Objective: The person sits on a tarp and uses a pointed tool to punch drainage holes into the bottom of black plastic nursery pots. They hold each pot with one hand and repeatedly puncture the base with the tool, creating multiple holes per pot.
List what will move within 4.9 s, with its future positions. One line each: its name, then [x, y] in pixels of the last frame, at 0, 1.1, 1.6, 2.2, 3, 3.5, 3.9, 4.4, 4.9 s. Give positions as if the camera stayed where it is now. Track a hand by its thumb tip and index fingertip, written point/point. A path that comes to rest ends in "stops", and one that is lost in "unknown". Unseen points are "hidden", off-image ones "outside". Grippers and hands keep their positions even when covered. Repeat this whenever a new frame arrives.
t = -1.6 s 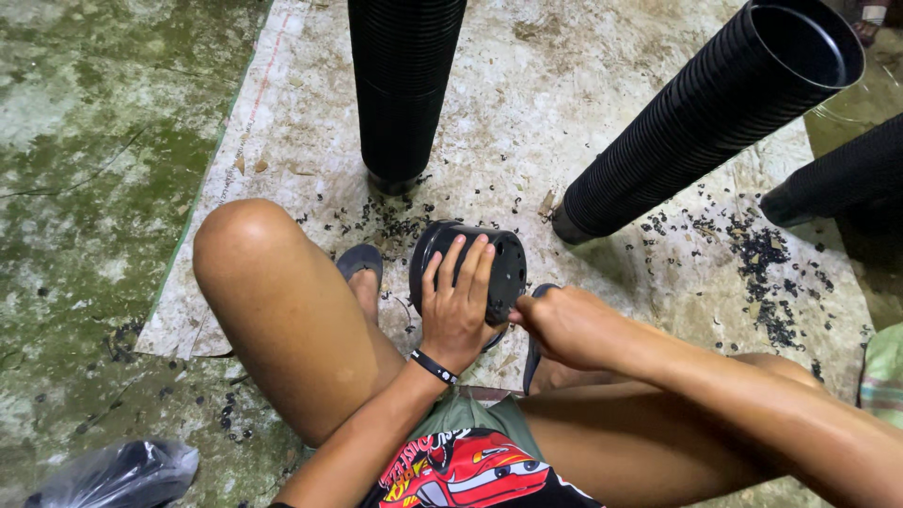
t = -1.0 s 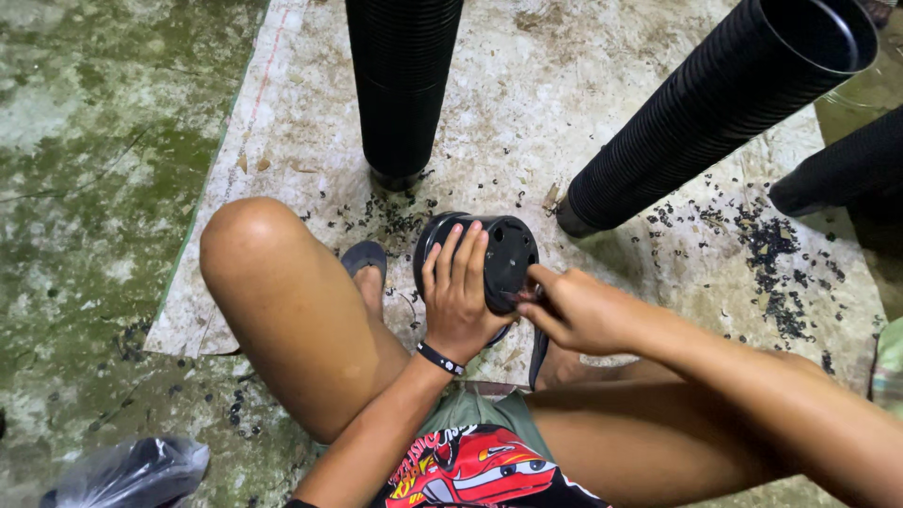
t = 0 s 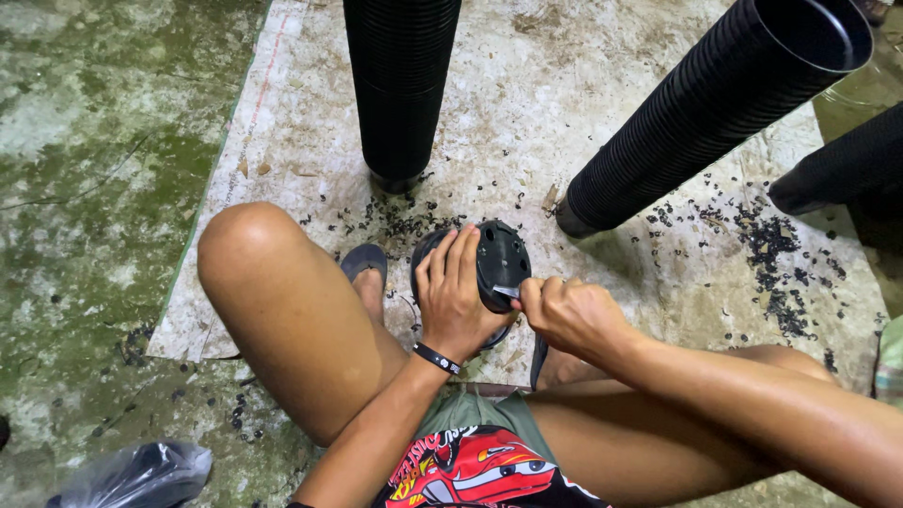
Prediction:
black plastic nursery pot: [477, 268] [479, 260] [482, 271] [503, 286] [506, 284] [494, 265] [514, 255] outside [850, 56]
black plastic nursery pot: [494, 337] [494, 337] [494, 337] [494, 337] [494, 337] [494, 337] [494, 337] [469, 307] [468, 305]
small pointed metal knife: [511, 294] [522, 288] [526, 299] hidden hidden hidden [568, 208] [855, 91] [747, 86]
left hand: [516, 300]/[473, 228] [518, 295]/[452, 221] [519, 305]/[483, 234] [527, 324]/[492, 242] [522, 323]/[516, 248] [521, 301]/[454, 224] [532, 318]/[443, 223] [499, 360]/[494, 328] [489, 348]/[486, 341]
right hand: [518, 303]/[551, 300] [522, 302]/[547, 289] [524, 310]/[531, 309] [538, 309]/[539, 298] [547, 304]/[555, 300] [556, 294]/[565, 285] [556, 234]/[564, 243] [868, 92]/[872, 68] [745, 94]/[750, 82]

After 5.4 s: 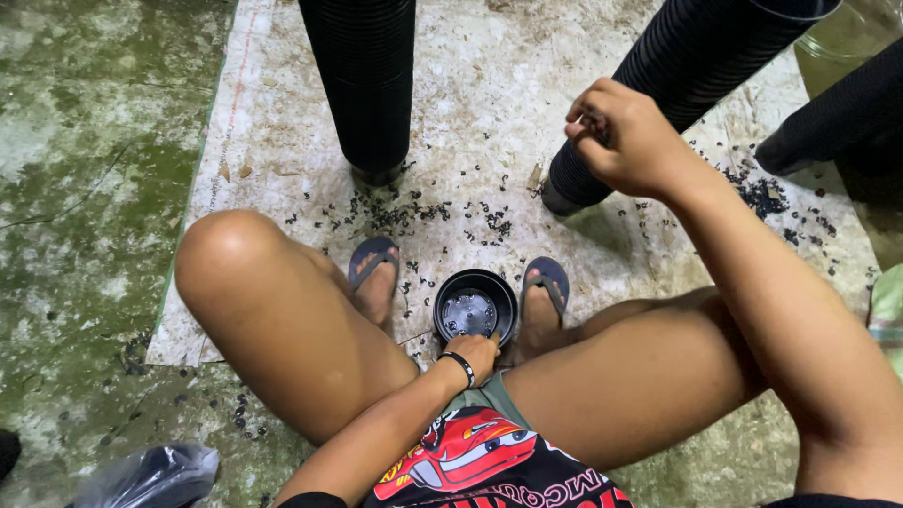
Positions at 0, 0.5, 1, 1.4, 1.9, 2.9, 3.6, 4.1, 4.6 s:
black plastic nursery pot: [474, 306] [472, 313] [468, 314] [471, 317] [474, 314] [500, 181] [474, 224] [482, 223] [485, 241]
small pointed metal knife: [593, 124] [586, 135] [585, 130] [585, 152] [566, 137] hidden [522, 172] [516, 189] [508, 197]
left hand: [496, 358]/[493, 346] [496, 363]/[490, 353] [485, 364]/[488, 359] [478, 367]/[471, 360] [482, 349]/[475, 347] [475, 229]/[417, 201] [510, 272]/[420, 185] [519, 275]/[431, 183] [517, 290]/[443, 191]
right hand: [572, 135]/[576, 126] [575, 152]/[589, 146] [581, 144]/[599, 144] [586, 168]/[598, 163] [570, 155]/[585, 153] [515, 222]/[523, 131] [526, 186]/[551, 178] [523, 203]/[551, 184] [515, 202]/[541, 191]

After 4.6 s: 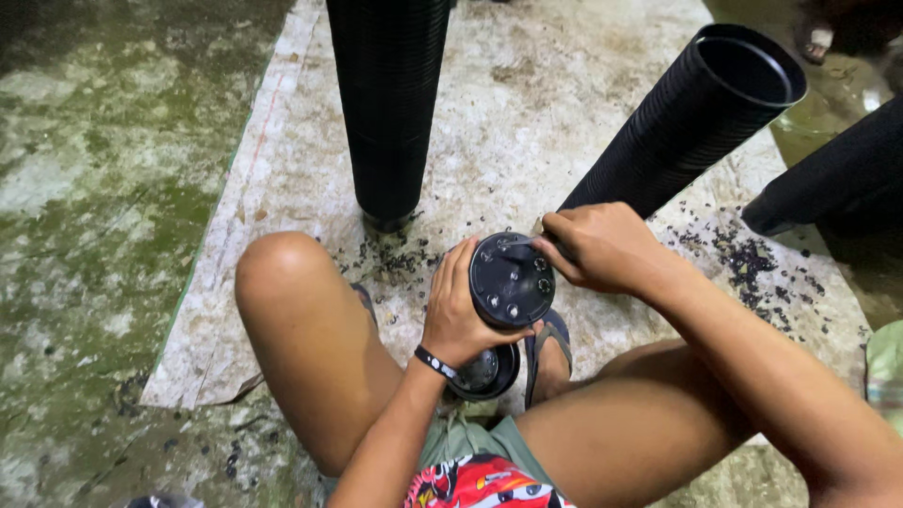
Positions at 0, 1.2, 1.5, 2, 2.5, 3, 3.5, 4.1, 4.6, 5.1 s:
black plastic nursery pot: [504, 284] [499, 289] [506, 303] [513, 302] [503, 297] [507, 303] [499, 305] [499, 298] [495, 290] [497, 284]
small pointed metal knife: [528, 243] [515, 260] [515, 266] [530, 261] [528, 263] [525, 267] [537, 275] [537, 270] [529, 275] [533, 291]
left hand: [534, 330]/[468, 236] [518, 336]/[472, 241] [520, 350]/[487, 255] [522, 348]/[493, 253] [519, 340]/[487, 251] [522, 344]/[497, 260] [519, 343]/[516, 269] [527, 330]/[511, 268] [537, 322]/[503, 271] [533, 320]/[500, 284]
right hand: [535, 248]/[557, 238] [540, 258]/[543, 248] [541, 261]/[552, 253] [530, 270]/[557, 259] [540, 276]/[555, 261] [530, 270]/[567, 262] [536, 269]/[566, 297] [533, 271]/[560, 296] [534, 269]/[563, 290] [527, 286]/[557, 311]

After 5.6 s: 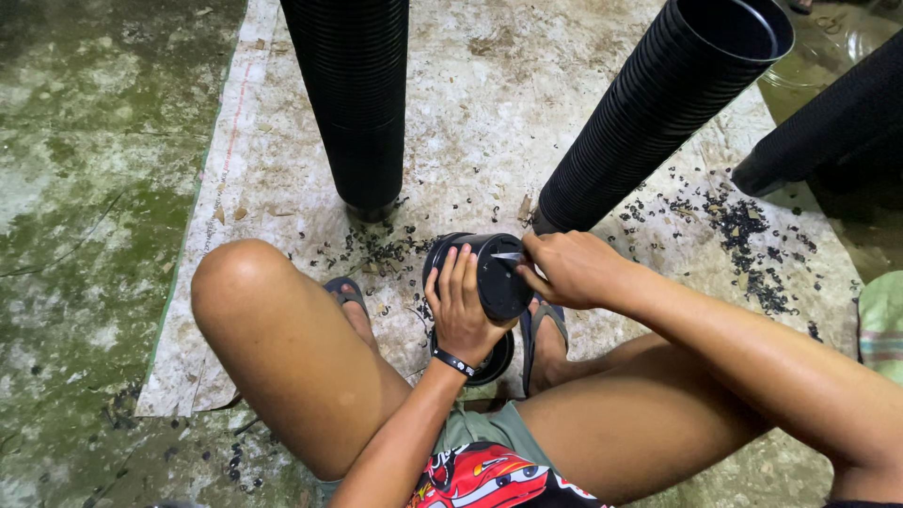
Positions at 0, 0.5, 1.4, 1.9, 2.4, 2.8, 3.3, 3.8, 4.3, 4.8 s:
black plastic nursery pot: [480, 277] [482, 269] [471, 264] [472, 268] [466, 260] [454, 259] stops
small pointed metal knife: [512, 257] [510, 257] [526, 250] [527, 257] [531, 272] [519, 254] [520, 266] [517, 262] [524, 255] [517, 246]
left hand: [529, 308]/[472, 255] [523, 301]/[487, 265] [509, 293]/[426, 239] [509, 297]/[448, 243] [505, 292]/[469, 251] [494, 282]/[448, 244] [488, 281]/[452, 246] [491, 283]/[450, 246] [499, 286]/[452, 246] [496, 284]/[431, 235]
right hand: [523, 268]/[537, 254] [509, 258]/[522, 275] [542, 256]/[540, 241] [546, 260]/[555, 256] [543, 274]/[566, 284] [528, 255]/[552, 253] [530, 275]/[544, 278] [534, 270]/[549, 268] [525, 260]/[553, 275] [533, 251]/[534, 241]

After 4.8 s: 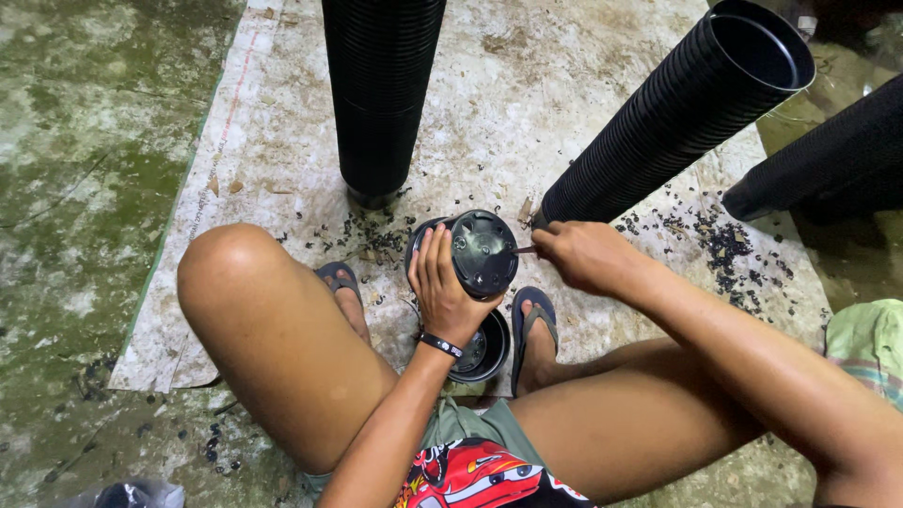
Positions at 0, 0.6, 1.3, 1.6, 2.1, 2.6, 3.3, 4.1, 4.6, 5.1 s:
black plastic nursery pot: [468, 255] [479, 262] [480, 266] [478, 259] [482, 263] [488, 271] [481, 272] [475, 263] [466, 264] [477, 268]
small pointed metal knife: [528, 250] [518, 257] [533, 267] [554, 243] [516, 283] [511, 285] [517, 301] [508, 306] [506, 293] [508, 305]
left hand: [502, 285]/[445, 230] [505, 293]/[452, 233] [517, 298]/[473, 240] [511, 290]/[446, 230] [517, 295]/[453, 230] [518, 299]/[466, 236] [514, 304]/[500, 250] [514, 295]/[488, 250] [498, 289]/[469, 239] [519, 297]/[479, 251]
right hand: [544, 256]/[546, 246] [526, 260]/[552, 255] [538, 262]/[569, 283] [561, 245]/[579, 263] [521, 286]/[546, 278] [518, 283]/[543, 277] [522, 305]/[547, 326] [510, 296]/[536, 318] [517, 307]/[531, 296] [515, 308]/[542, 331]

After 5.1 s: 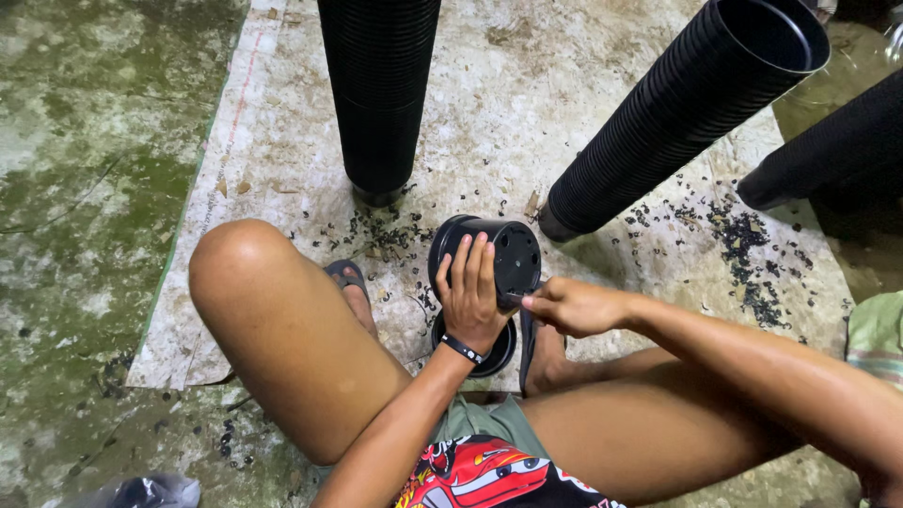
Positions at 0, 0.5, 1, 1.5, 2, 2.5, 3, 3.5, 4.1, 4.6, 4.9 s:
black plastic nursery pot: [485, 261] [482, 257] [485, 246] [471, 239] [479, 242] [469, 251] [441, 245] [527, 186] [804, 24] [793, 64] hidden
small pointed metal knife: [518, 298] [522, 289] [516, 292] [514, 283] [541, 240] [529, 228] [529, 233] [605, 152] [895, 63] [748, 75] [623, 158]
left hand: [529, 289]/[487, 244] [530, 289]/[480, 240] [516, 277]/[489, 248] [514, 268]/[447, 222] [514, 276]/[436, 220] [403, 253]/[458, 222] [428, 262]/[449, 239] [506, 268]/[494, 246] [502, 378]/[498, 360] [514, 372]/[502, 360] [511, 377]/[500, 372]
right hand: [525, 300]/[552, 323] [533, 300]/[548, 296] [523, 290]/[551, 316] [517, 290]/[531, 303] [537, 255]/[559, 253] [533, 252]/[557, 240] [534, 255]/[558, 243] [587, 164]/[599, 163] [835, 57]/[837, 73] [705, 110]/[705, 123] [610, 161]/[623, 165]

